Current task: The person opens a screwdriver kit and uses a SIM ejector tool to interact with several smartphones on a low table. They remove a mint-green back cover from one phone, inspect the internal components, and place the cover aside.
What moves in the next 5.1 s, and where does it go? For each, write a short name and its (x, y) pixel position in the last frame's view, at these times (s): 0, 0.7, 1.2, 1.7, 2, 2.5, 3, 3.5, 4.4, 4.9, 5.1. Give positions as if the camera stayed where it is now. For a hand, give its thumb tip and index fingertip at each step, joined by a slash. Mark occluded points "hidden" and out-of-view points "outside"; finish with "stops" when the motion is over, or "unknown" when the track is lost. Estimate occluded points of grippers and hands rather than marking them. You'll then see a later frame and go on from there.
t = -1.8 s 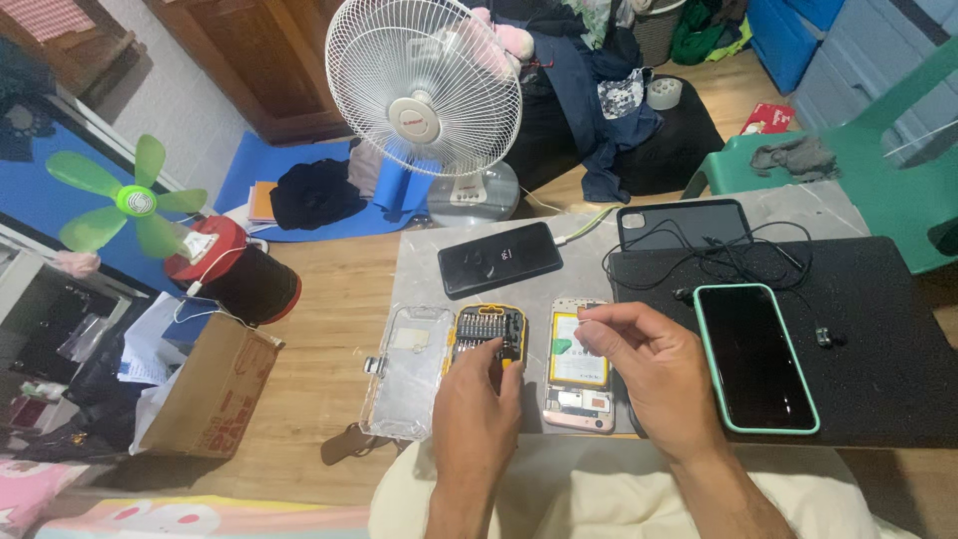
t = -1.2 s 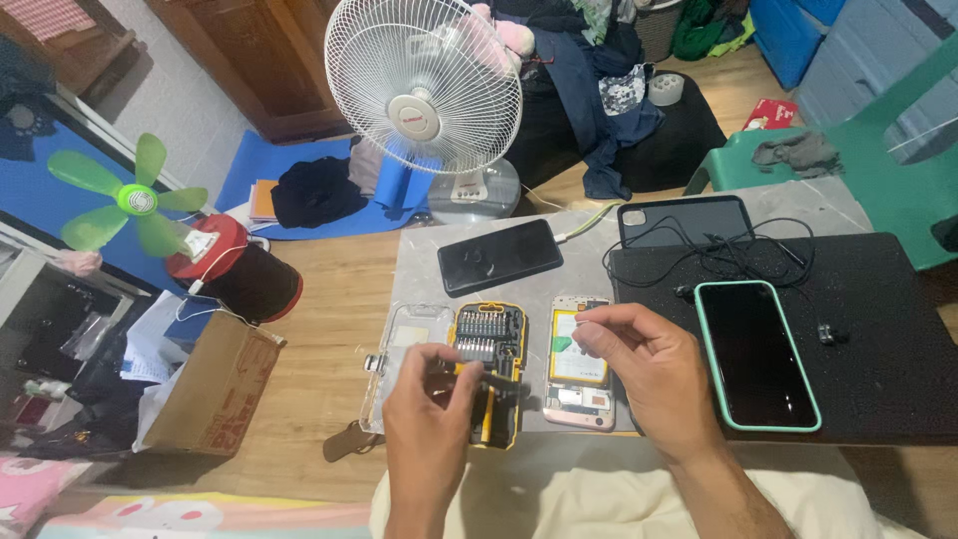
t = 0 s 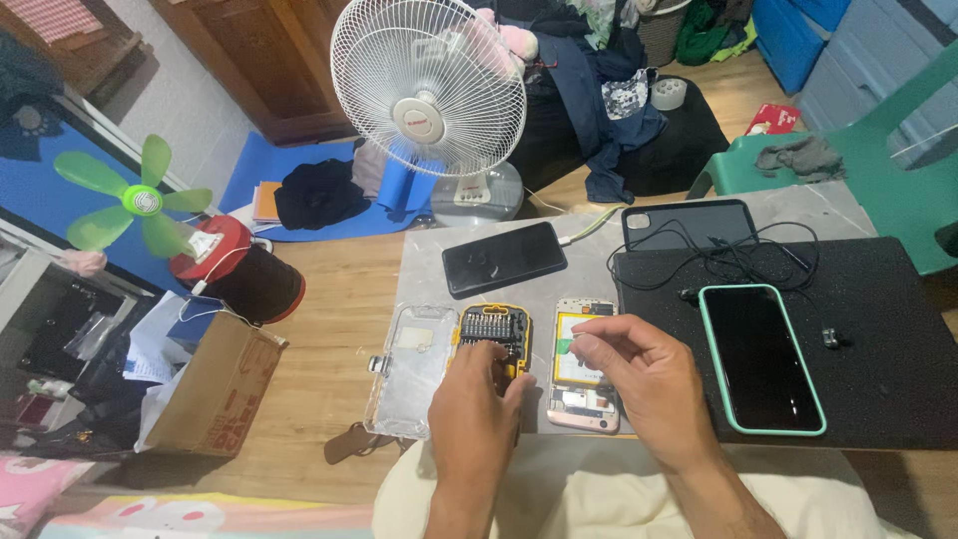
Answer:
small metal screwdriver bit: hidden (561, 359) (573, 355) (537, 347) (522, 346) (499, 344) (476, 343) (461, 345) hidden hidden hidden
left hand: (527, 381)/(501, 354) (568, 368)/(557, 364) (566, 370)/(561, 367) (522, 349)/(526, 350) (478, 336)/(476, 339) (447, 332)/(463, 314) (470, 335)/(471, 329) (461, 350)/(460, 337) (463, 347)/(459, 348) stops
right hand: (585, 344)/(576, 334) (578, 351)/(569, 340) (615, 335)/(608, 323) (637, 338)/(629, 326) (640, 343)/(631, 336) (572, 346)/(564, 351) (537, 345)/(532, 343) (516, 345)/(522, 333) (512, 336)/(514, 310) (511, 328)/(511, 312) (516, 325)/(511, 314)

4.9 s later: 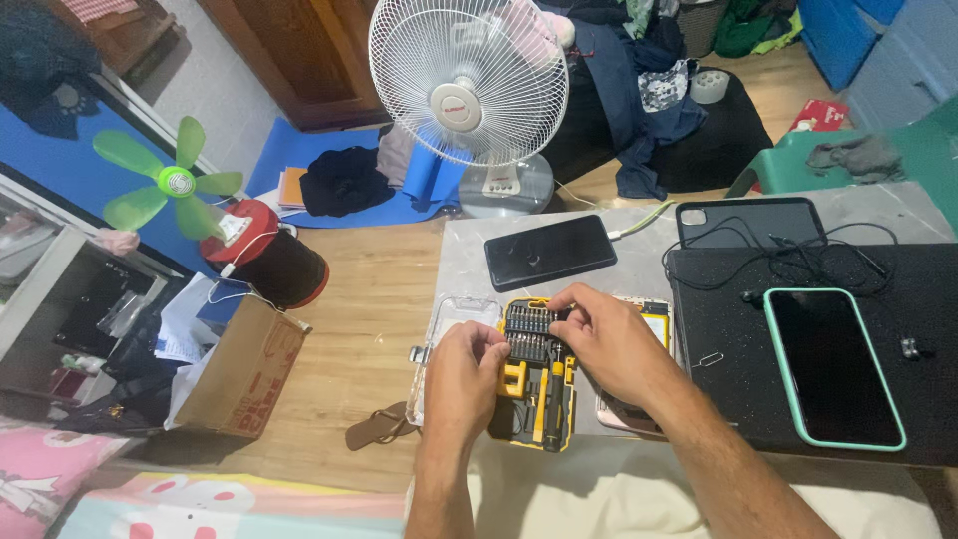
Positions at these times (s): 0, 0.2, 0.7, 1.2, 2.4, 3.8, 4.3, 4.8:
left hand: (501, 345)/(496, 346) (503, 345)/(496, 345) (500, 349)/(496, 346) (500, 358)/(496, 352) (539, 343)/(534, 338) (525, 361)/(535, 337) stops
right hand: (553, 329)/(552, 313) (559, 326)/(552, 314) (559, 333)/(551, 312) (559, 365)/(548, 348) (622, 368)/(616, 337) (596, 395)/(590, 356) stops

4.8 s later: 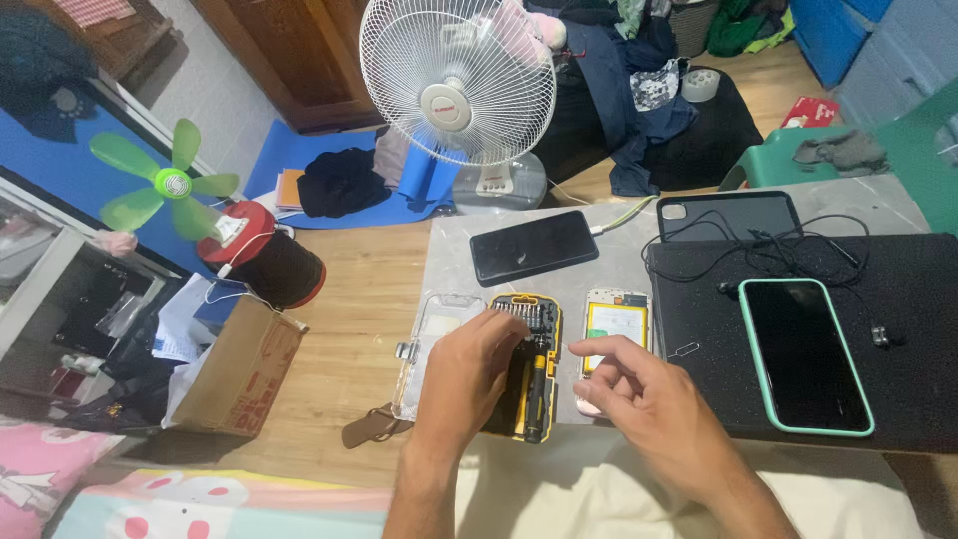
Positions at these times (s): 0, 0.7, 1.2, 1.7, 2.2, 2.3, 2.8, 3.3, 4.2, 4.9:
left hand: (509, 349)/(520, 331) (515, 358)/(523, 334) (515, 357)/(524, 337) (518, 356)/(521, 324) (522, 356)/(521, 324) (522, 355)/(521, 322) (555, 381)/(551, 331) (552, 393)/(524, 334) (652, 417)/(598, 335) (638, 408)/(586, 326)
right hand: (579, 386)/(573, 352) (577, 379)/(568, 349) (578, 373)/(576, 350) (579, 377)/(575, 359) (582, 388)/(586, 391) (587, 382)/(585, 386) (657, 355)/(643, 342) (687, 346)/(674, 336) (709, 334)/(699, 317) (736, 333)/(726, 316)

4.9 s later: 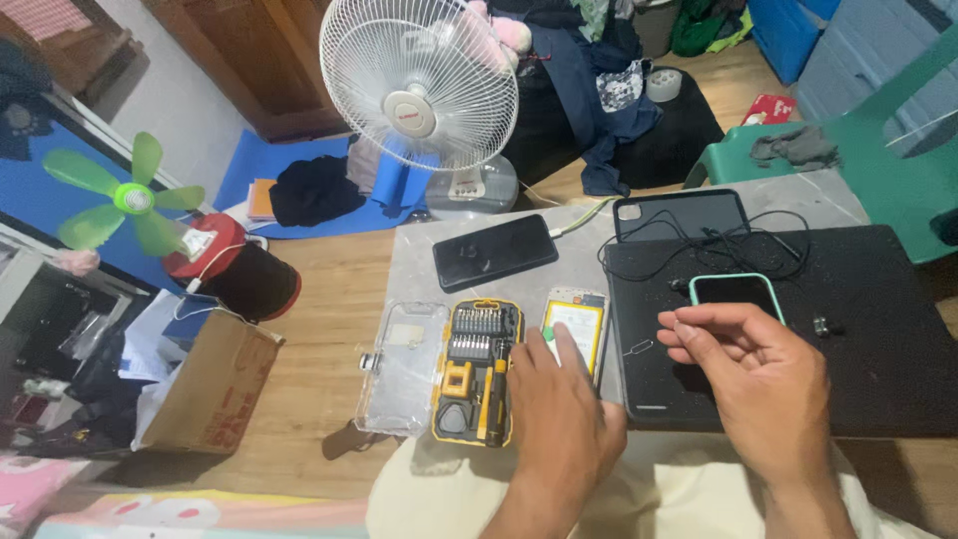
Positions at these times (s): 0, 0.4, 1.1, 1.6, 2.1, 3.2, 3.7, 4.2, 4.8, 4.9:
left hand: (603, 405)/(550, 327) (606, 396)/(547, 323) (605, 385)/(553, 316) (585, 389)/(554, 329) (595, 387)/(548, 317) (553, 427)/(531, 350) (557, 447)/(512, 373) (559, 423)/(552, 409) stops
right hand: (689, 328)/(680, 312) (667, 341)/(656, 330) (659, 348)/(648, 335) (654, 354)/(646, 343) (647, 336)/(644, 325) (592, 444)/(586, 387) (576, 351)/(577, 305) (556, 284)/(586, 282) (548, 280)/(582, 281) (547, 278)/(580, 278)

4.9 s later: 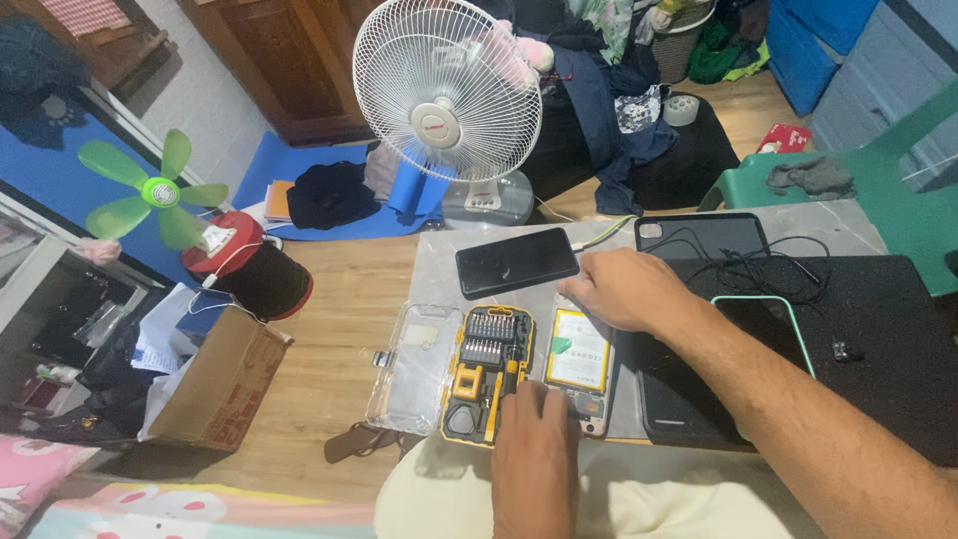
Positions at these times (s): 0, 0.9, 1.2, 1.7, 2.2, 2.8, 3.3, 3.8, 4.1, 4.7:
white and pink smartphone with exposed battery: (576, 367) (588, 330) (585, 313) (578, 340) (568, 326) (576, 316) (617, 344) (601, 376) (571, 357) (582, 365)
metal SIM ejector pin: (657, 365) (657, 365) (657, 365) (657, 365) (657, 365) (657, 365) (657, 365) (657, 365) (657, 365) (652, 344)
left hand: (571, 428)/(563, 412) (628, 359)/(545, 296) (603, 333)/(567, 291) (543, 330)/(582, 320) (525, 317)/(554, 305) (538, 325)/(556, 292) (492, 321)/(564, 336) (584, 351)/(601, 356) (552, 334)/(571, 339) (560, 346)/(578, 338)
right hand: (564, 287)/(596, 290) (587, 263)/(593, 279) (614, 247)/(591, 281) (601, 316)/(600, 287) (636, 336)/(610, 314) (647, 338)/(637, 313) (672, 288)/(644, 280) (621, 290)/(598, 303) (678, 282)/(675, 275) (656, 368)/(663, 352)

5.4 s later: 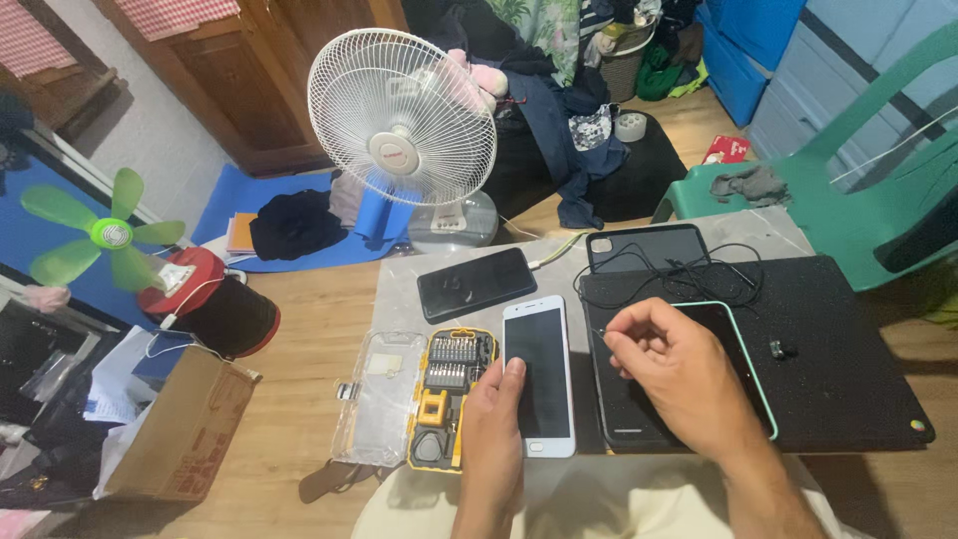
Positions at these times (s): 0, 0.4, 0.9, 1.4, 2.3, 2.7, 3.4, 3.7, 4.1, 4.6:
white and pink smartphone with exposed battery: (537, 374) (541, 375) (546, 381) (542, 383) (542, 381) (541, 383) (546, 384) (550, 384) stops
metal SIM ejector pin: (602, 332) (591, 330) (583, 327) (593, 306) (578, 331) (577, 332) (583, 332) (588, 334) (593, 329) (602, 330)
left hand: (515, 362)/(540, 355) (521, 363)/(541, 343) (525, 364)/(549, 348) (521, 365)/(546, 347) (521, 367)/(545, 353) (521, 366)/(539, 346) (528, 367)/(536, 342) (531, 366)/(535, 339) stops
right hand: (607, 337)/(608, 335) (608, 332)/(602, 326) (612, 323)/(611, 307) (609, 310)/(602, 301) (605, 320)/(612, 306) (602, 325)/(611, 310) (605, 330)/(615, 317) (611, 329)/(619, 319) (614, 332)/(611, 319) (623, 334)/(620, 323)

